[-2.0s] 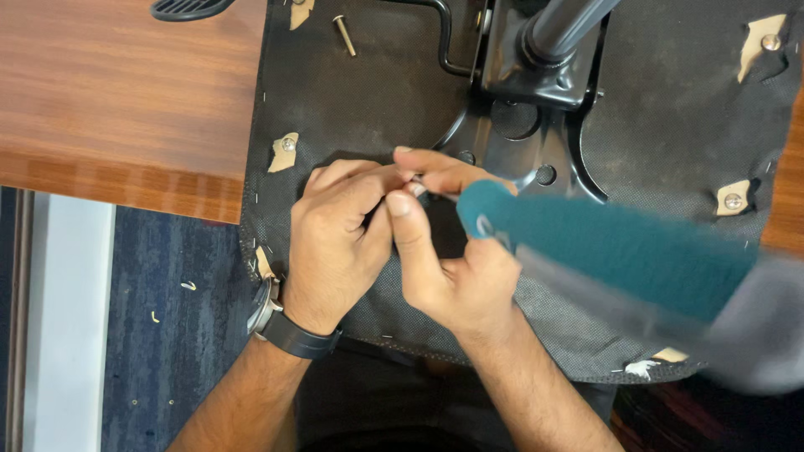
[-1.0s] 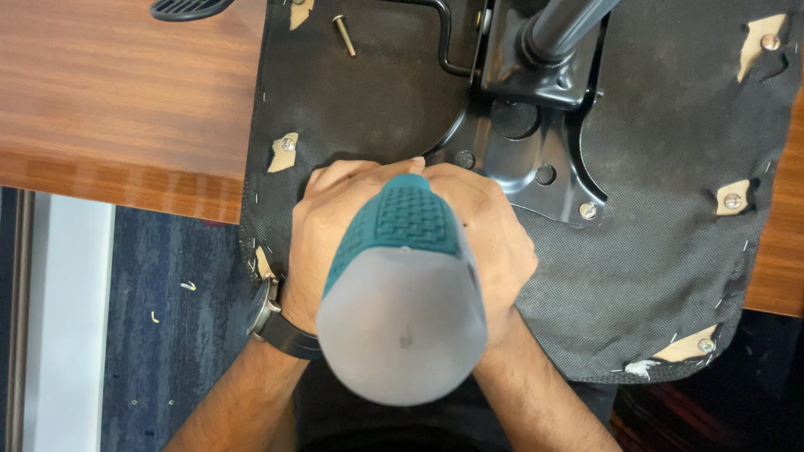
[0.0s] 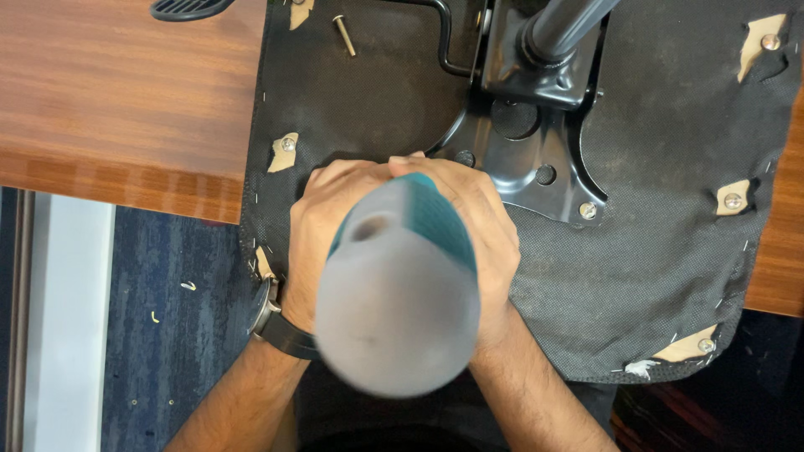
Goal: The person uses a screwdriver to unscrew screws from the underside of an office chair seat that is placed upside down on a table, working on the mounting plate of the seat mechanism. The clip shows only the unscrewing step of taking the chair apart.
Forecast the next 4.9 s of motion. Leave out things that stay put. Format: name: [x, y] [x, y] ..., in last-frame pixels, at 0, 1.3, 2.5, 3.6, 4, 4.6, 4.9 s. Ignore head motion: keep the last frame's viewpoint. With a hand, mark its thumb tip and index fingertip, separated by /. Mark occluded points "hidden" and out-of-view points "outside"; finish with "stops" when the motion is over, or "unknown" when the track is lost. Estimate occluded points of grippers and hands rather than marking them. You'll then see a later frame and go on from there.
teal and grey screwdriver: [397, 279] [245, 332] [365, 243] [411, 300] [559, 255] [473, 318] [253, 284]
left hand: [407, 216]/[401, 187] [418, 206]/[407, 193] [408, 201]/[409, 177] [412, 201]/[411, 162] [407, 184]/[403, 165] [404, 189]/[409, 172] [398, 188]/[395, 183]
right hand: [396, 206]/[400, 170] [369, 210]/[377, 175] [401, 198]/[418, 168] [390, 205]/[403, 164] [403, 187]/[411, 173] [392, 190]/[410, 173] [395, 197]/[391, 162]

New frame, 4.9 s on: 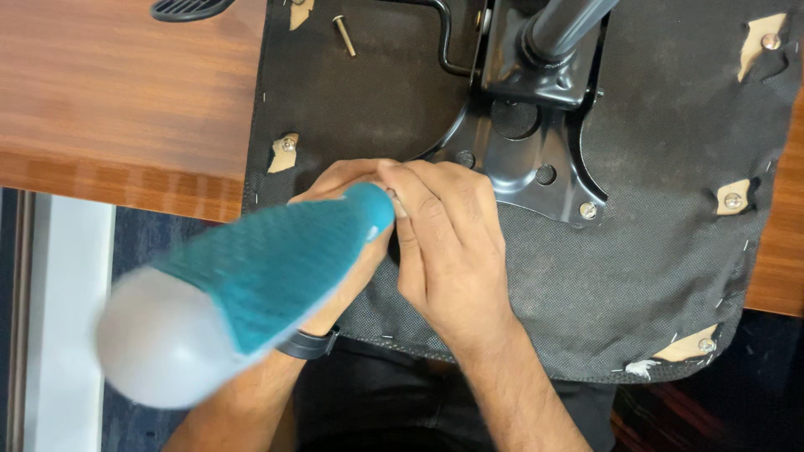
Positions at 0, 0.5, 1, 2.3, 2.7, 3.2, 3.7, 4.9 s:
teal and grey screwdriver: [251, 286] [601, 163] [430, 200] [257, 183] [251, 281] [496, 75] [465, 109] [327, 146]
left hand: [396, 190]/[394, 185] [404, 190]/[413, 165] [404, 209]/[397, 180] [401, 194]/[391, 184] [388, 191]/[385, 181] [403, 186]/[407, 170] [408, 190]/[407, 169] [408, 200]/[390, 195]
right hand: [393, 199]/[388, 165] [409, 179]/[432, 182] [401, 221]/[423, 197] [386, 184]/[397, 170] [388, 201]/[379, 165] [406, 182]/[421, 169] [410, 190]/[424, 178] [399, 186]/[401, 164]

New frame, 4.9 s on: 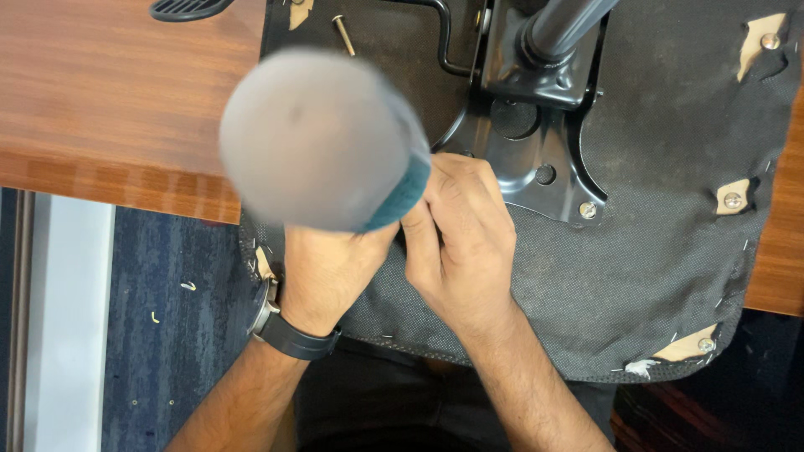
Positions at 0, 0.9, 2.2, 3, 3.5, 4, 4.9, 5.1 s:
teal and grey screwdriver: [327, 144] [200, 236] [521, 172] [566, 161] [386, 190] [364, 228] [327, 209] [361, 221]
left hand: [407, 198]/[390, 194] [390, 189]/[385, 177] [402, 185]/[407, 167] [400, 188]/[404, 166] [400, 203]/[398, 170] [402, 200]/[398, 176] [385, 195]/[379, 180] [392, 201]/[386, 176]
right hand: [398, 184]/[400, 162] [379, 194]/[375, 170] [411, 190]/[407, 170] [408, 184]/[407, 159] [388, 198]/[415, 167] [386, 202]/[407, 167] [409, 193]/[405, 174] [402, 192]/[413, 170]

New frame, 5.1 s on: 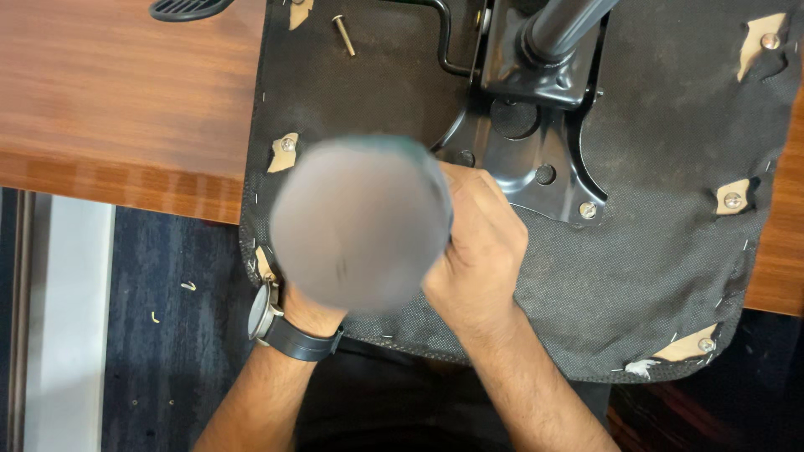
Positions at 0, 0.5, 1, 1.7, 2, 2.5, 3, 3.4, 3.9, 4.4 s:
teal and grey screwdriver: [361, 221] [614, 245] [490, 345] [397, 351] [423, 351] [391, 351] [429, 351] [381, 350] [430, 356] [483, 333]
left hand: [391, 201]/[385, 176] [408, 189]/[401, 169] [402, 195]/[411, 167] [403, 210]/[416, 164] [402, 205]/[415, 161] [407, 208]/[414, 171] [395, 201]/[405, 165] [396, 210]/[406, 167] [404, 201]/[406, 162] [407, 197]/[406, 177]
right hand: [401, 192]/[412, 170] [416, 189]/[415, 177] [399, 200]/[419, 190] [397, 229]/[393, 199] [392, 226]/[398, 199] [379, 221]/[394, 189] [379, 217]/[399, 190] [397, 229]/[393, 200] [395, 231]/[401, 203] [389, 199]/[404, 185]

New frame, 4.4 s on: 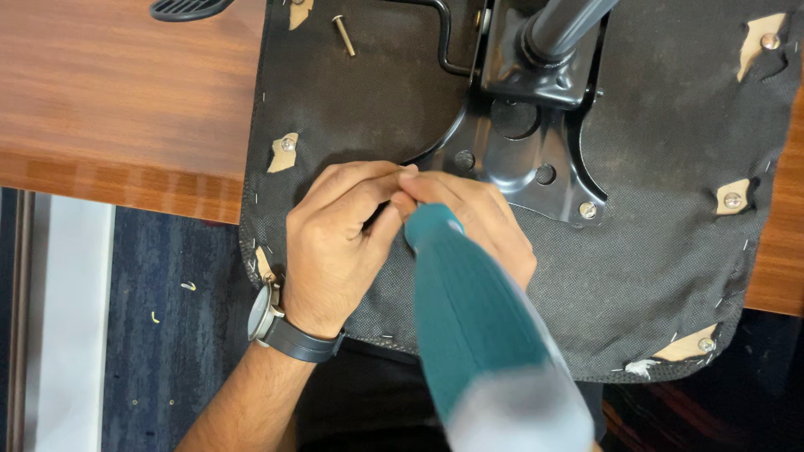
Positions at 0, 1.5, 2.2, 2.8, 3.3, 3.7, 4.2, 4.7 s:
teal and grey screwdriver: [484, 333] [513, 290] [433, 307] [495, 250] [291, 269] [289, 232] [567, 93] [628, 130]
left hand: [407, 196]/[406, 177] [414, 199]/[412, 166] [406, 187]/[403, 174] [399, 187]/[400, 171] [396, 191]/[392, 176] [394, 189]/[391, 179] [404, 186]/[405, 166] [419, 192]/[414, 160]
right hand: [389, 198]/[404, 184] [398, 193]/[411, 186] [386, 210]/[397, 179] [406, 205]/[421, 176] [398, 195]/[389, 169] [399, 201]/[396, 174] [411, 178]/[428, 159] [433, 176]/[430, 161]

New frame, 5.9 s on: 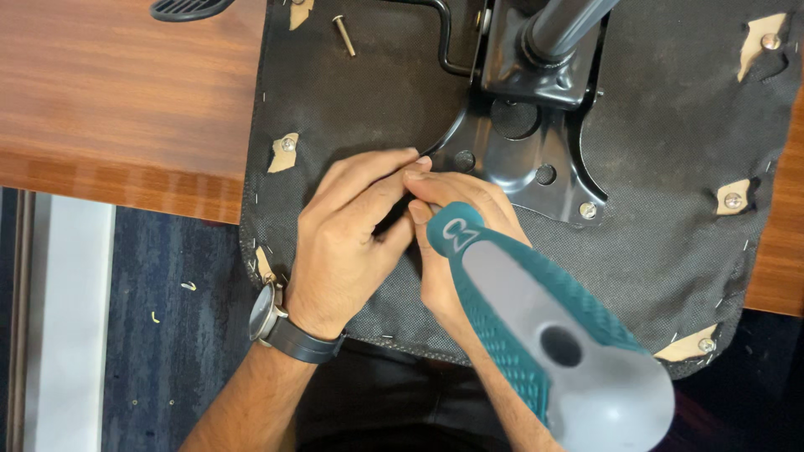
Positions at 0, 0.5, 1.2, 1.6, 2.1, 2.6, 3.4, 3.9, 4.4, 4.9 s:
teal and grey screwdriver: [546, 326] [469, 352] [553, 339] [578, 296] [501, 337] [516, 274] [554, 279] [390, 224] [248, 128] [587, 70]
left hand: [418, 202]/[422, 164] [404, 205]/[414, 150] [410, 191]/[408, 169] [411, 189]/[415, 166] [407, 190]/[419, 169] [409, 188]/[411, 171] [408, 193]/[406, 160] [404, 217]/[400, 180] [399, 193]/[401, 197] [415, 186]/[421, 158]
right hand: [413, 205]/[415, 184] [395, 202]/[406, 188] [407, 198]/[421, 189] [413, 189]/[424, 189] [416, 208]/[412, 186] [430, 202]/[421, 176] [423, 199]/[420, 184] [402, 208]/[416, 169] [399, 185]/[390, 162] [427, 169]/[439, 146]

